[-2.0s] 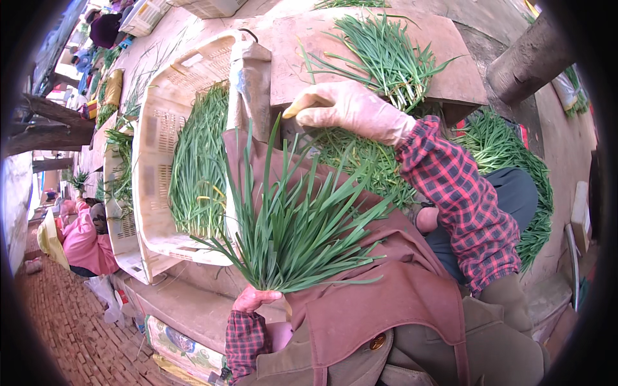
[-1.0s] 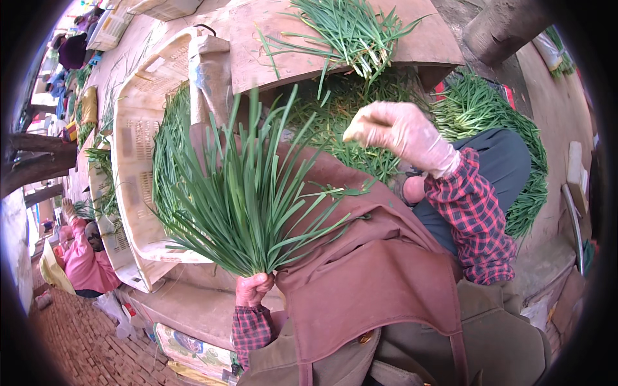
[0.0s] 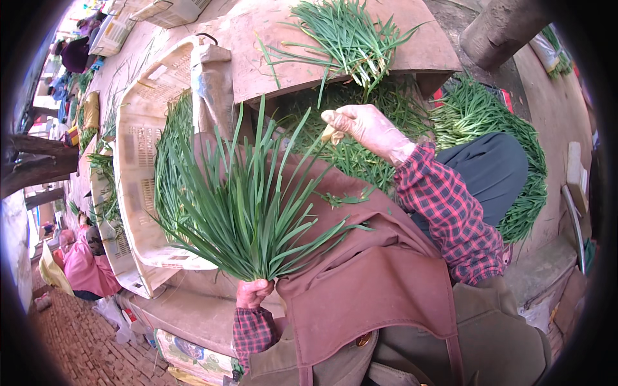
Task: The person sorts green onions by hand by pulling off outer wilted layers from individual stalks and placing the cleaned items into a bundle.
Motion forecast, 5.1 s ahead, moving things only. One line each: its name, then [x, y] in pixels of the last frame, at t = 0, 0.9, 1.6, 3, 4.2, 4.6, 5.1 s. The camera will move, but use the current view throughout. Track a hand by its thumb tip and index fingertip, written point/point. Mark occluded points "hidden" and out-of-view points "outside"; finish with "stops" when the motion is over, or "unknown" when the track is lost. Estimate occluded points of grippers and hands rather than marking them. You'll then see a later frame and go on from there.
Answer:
large bunch of green onions: [251, 212] [198, 203] [201, 198] [199, 185] [303, 38] [323, 5] outside
left hand: [263, 282]/[267, 275] [236, 266]/[243, 258] [239, 257]/[248, 258] [249, 237]/[252, 232] [354, 157]/[284, 89] [343, 125]/[283, 54] [338, 83]/[283, 30]
right hand: [325, 118]/[330, 132] [346, 121]/[342, 129] [342, 178]/[346, 178] [348, 179]/[345, 175] [317, 104]/[313, 88] [323, 92]/[325, 61] [321, 41]/[324, 23]

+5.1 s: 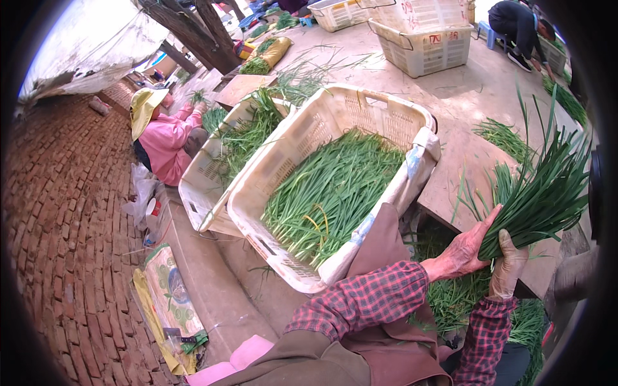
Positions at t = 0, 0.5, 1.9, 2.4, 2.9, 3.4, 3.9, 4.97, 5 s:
large bunch of green onions: [533, 198] [502, 162] [531, 196] [546, 230] [521, 271] [403, 313] [389, 318] [382, 317] [382, 317]
left hand: [487, 262]/[496, 203] [482, 217]/[475, 173] [484, 246]/[499, 192] [479, 256]/[498, 210] [446, 266]/[488, 247] [332, 305]/[359, 299] [325, 308]/[347, 305] stops
right hand: [504, 232]/[513, 215] [478, 201]/[486, 192] [504, 219]/[507, 209] [502, 243]/[518, 227] [481, 288]/[495, 261] [495, 316]/[495, 303] [459, 339]/[460, 333] [430, 333]/[432, 329] [432, 332]/[433, 329]

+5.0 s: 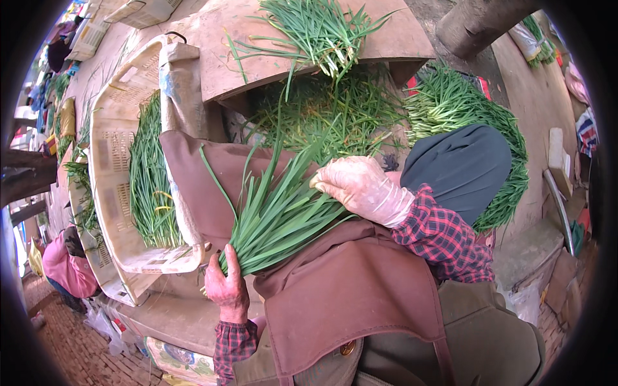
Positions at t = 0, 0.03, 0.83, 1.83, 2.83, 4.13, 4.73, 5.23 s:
large bunch of green onions: [277, 217] [277, 217] [217, 225] [228, 231] [238, 231] [249, 231] [241, 230] [236, 224]
left hand: [227, 263]/[228, 244] [228, 263]/[228, 244] [255, 299]/[253, 280] [248, 311]/[258, 296] [249, 308]/[251, 291] [249, 305]/[248, 278] [250, 306]/[253, 280] [250, 299]/[254, 271]
right hand: [320, 190]/[322, 184] [321, 187]/[321, 182] [351, 138]/[344, 133] [321, 158]/[313, 158] [308, 128]/[312, 132] [232, 148]/[240, 146] [282, 104]/[278, 100] [285, 206]/[265, 199]

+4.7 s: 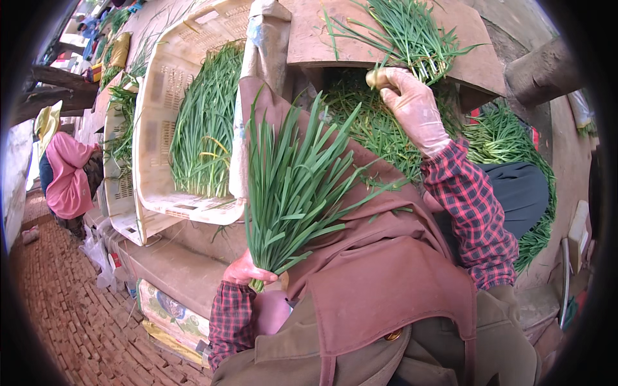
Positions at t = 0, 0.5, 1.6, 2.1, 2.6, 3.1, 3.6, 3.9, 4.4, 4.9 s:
large bunch of green onions: [290, 198] [291, 189] [378, 152] [362, 172] [570, 203] [523, 203] hidden hidden hidden hidden
left hand: [275, 277]/[284, 250] [283, 268]/[293, 241] [342, 250]/[345, 229] [384, 196]/[376, 154] [415, 131]/[405, 126] [398, 136]/[392, 130] [398, 140]/[391, 134] [394, 143]/[388, 136] [389, 147]/[387, 144] [398, 100]/[393, 100]
right hand: [379, 89]/[376, 84] [356, 184]/[341, 171] [337, 206]/[305, 178] [387, 176]/[416, 133] [588, 200]/[583, 193] [544, 214]/[540, 231] [541, 213]/[548, 235] [534, 210]/[546, 212] [532, 211]/[539, 215] [562, 153]/[564, 146]

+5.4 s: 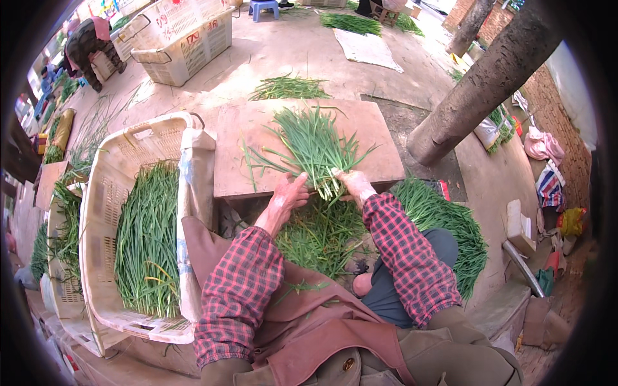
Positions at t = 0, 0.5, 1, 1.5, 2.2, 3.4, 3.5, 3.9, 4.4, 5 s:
loose bunch of green onions: [315, 150] [287, 155] [294, 169] [289, 172] [285, 175] [282, 175] [283, 175] [287, 176] [285, 175] [265, 199]
left hand: [308, 174]/[292, 174] [305, 177]/[304, 177] [297, 188]/[306, 193] [293, 191]/[306, 194] [307, 202]/[311, 199] [292, 200]/[297, 198] [294, 200]/[299, 199] [304, 204]/[306, 202] [303, 212]/[305, 210] [280, 239]/[284, 236]
right hand: [335, 169]/[339, 178] [301, 202]/[304, 196] [311, 223]/[309, 204] [332, 199]/[327, 203] [315, 214]/[318, 216] [310, 204]/[310, 209] [311, 204]/[311, 209] [305, 216]/[307, 220] [319, 204]/[320, 207] [354, 157]/[351, 163]

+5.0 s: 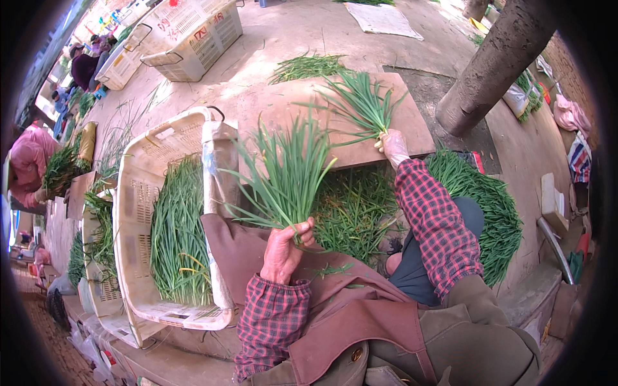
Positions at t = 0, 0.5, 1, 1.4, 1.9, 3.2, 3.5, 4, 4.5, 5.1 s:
loose bunch of green onions: [288, 183] [289, 172] [314, 151] [286, 91] [296, 109] [290, 205] [288, 201] [282, 194] [277, 185] [273, 180]
left hand: [305, 223]/[309, 220] [315, 215]/[311, 205] [326, 221]/[324, 200] [310, 133]/[298, 112] [323, 130]/[312, 121] [276, 174]/[278, 176] [267, 169]/[271, 173] [257, 167]/[253, 168] [246, 167]/[248, 168] [242, 164]/[240, 162]
right hand: [380, 132]/[377, 138] [350, 167]/[341, 161] [313, 183]/[307, 169] [300, 126]/[297, 113] [302, 141]/[301, 130] [343, 187]/[338, 193] [345, 182]/[337, 185] [328, 217]/[328, 192] [361, 185]/[363, 179] [315, 185]/[320, 198]

